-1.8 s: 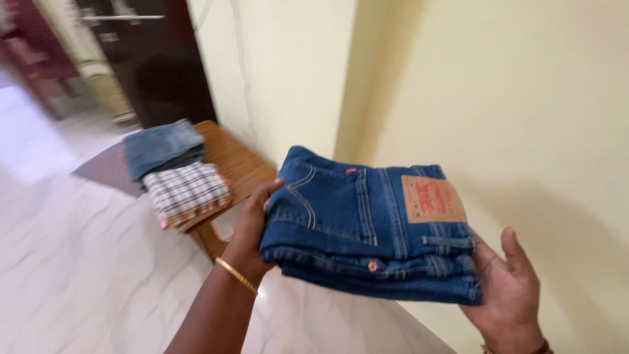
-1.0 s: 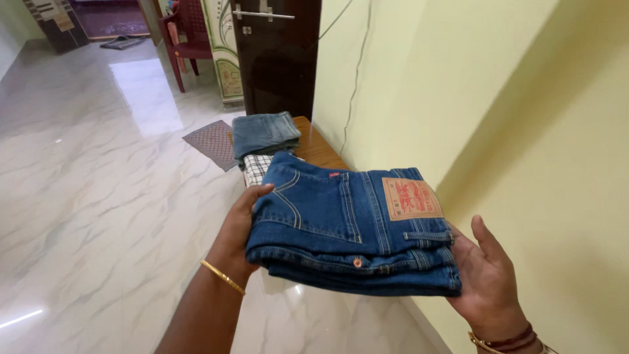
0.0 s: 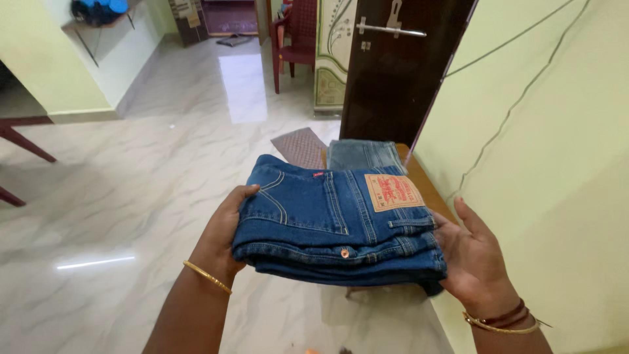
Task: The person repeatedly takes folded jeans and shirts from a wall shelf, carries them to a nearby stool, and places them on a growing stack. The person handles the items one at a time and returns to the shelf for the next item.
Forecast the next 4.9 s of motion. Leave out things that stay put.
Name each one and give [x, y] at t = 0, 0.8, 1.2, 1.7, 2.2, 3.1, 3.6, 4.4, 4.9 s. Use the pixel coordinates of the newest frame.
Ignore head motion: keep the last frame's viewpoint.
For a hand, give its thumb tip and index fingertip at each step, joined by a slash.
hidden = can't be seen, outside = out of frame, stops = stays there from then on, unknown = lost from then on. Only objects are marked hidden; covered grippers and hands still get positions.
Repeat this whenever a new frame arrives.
dark blue jeans with tan patch: [337, 222] [295, 108] [293, 82] [267, 47] [282, 27] [322, 4] [346, 64] [343, 67] [322, 37]
left hand: [254, 183]/[277, 189] [245, 93]/[257, 100] [259, 65]/[270, 73] [248, 36]/[260, 45] [251, 25]/[278, 47] [347, 80]/[351, 83] [353, 123]/[352, 128] [360, 123]/[371, 126] [345, 117]/[350, 126]
right hand: [460, 196]/[410, 206] [383, 102]/[348, 99] [335, 82]/[311, 86] [298, 56]/[296, 64] [313, 33]/[310, 34] [355, 97]/[360, 103] [354, 149]/[368, 157] [336, 143]/[339, 151] [316, 134]/[320, 139]

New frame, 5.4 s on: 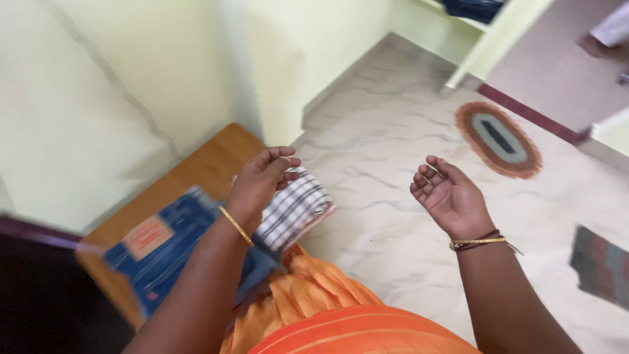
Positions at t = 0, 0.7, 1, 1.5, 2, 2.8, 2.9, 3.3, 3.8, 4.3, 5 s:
left hand: [287, 161]/[294, 153] [453, 174]/[457, 170] [504, 175]/[509, 173] [514, 99]/[519, 101] outside outside outside outside outside outside outside
right hand: [442, 162]/[433, 163] [619, 249]/[608, 248] outside outside [610, 48]/[601, 48] outside outside outside outside outside outside

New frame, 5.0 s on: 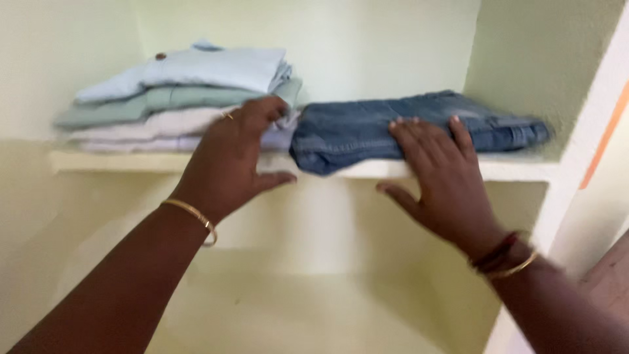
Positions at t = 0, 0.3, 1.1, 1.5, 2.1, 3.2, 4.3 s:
faded blue jeans: [413, 131] [413, 131] [406, 129] [397, 137] [389, 166] hidden hidden
left hand: [296, 182]/[283, 107] [301, 166]/[319, 122] [317, 133]/[319, 117] [321, 174]/[321, 162] [248, 197]/[270, 173] unknown
right hand: [380, 182]/[396, 123] [364, 183]/[392, 128] [422, 183]/[433, 160] [482, 170]/[401, 167] [405, 172]/[384, 160] unknown

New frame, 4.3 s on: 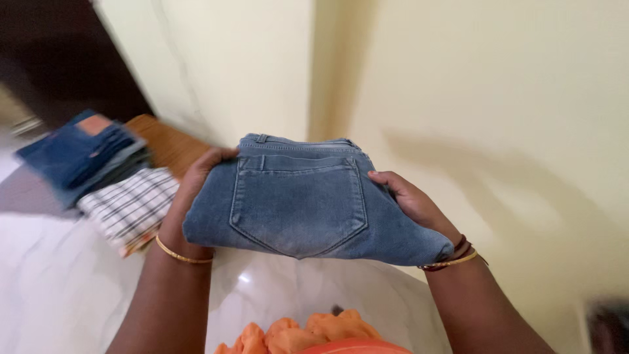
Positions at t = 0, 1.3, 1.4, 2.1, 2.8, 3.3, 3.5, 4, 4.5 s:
faded blue jeans: [307, 202] [201, 309] [179, 318] outside outside outside outside outside outside
left hand: [233, 147]/[247, 155] outside/[83, 349] outside outside unknown
right hand: [376, 172]/[356, 185] [252, 221]/[241, 247] [233, 224]/[222, 254] [78, 309]/[69, 329] outside outside outside outside [68, 192]/[68, 191]

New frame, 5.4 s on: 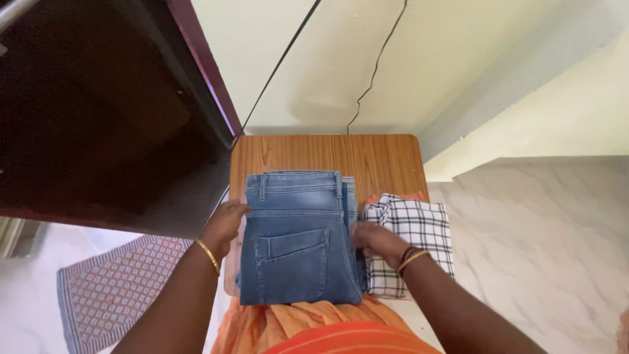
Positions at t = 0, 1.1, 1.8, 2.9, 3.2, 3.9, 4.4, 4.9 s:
left hand: [248, 207]/[247, 206] [341, 217]/[357, 212] outside outside outside outside outside outside
right hand: [352, 232]/[349, 232] outside outside unknown

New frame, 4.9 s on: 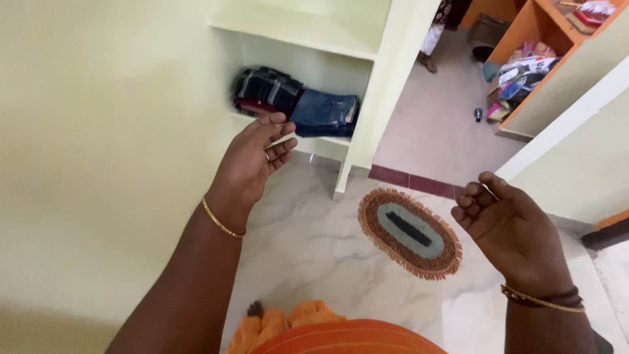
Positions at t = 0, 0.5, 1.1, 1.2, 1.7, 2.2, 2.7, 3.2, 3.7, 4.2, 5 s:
left hand: [274, 126]/[282, 120] [223, 47]/[229, 42] [206, 5]/[210, 3] outside outside outside outside outside outside outside outside
right hand: [499, 184]/[485, 181] [397, 90]/[387, 91] [355, 43]/[345, 44] [353, 27]/[343, 28] outside outside outside outside outside outside outside

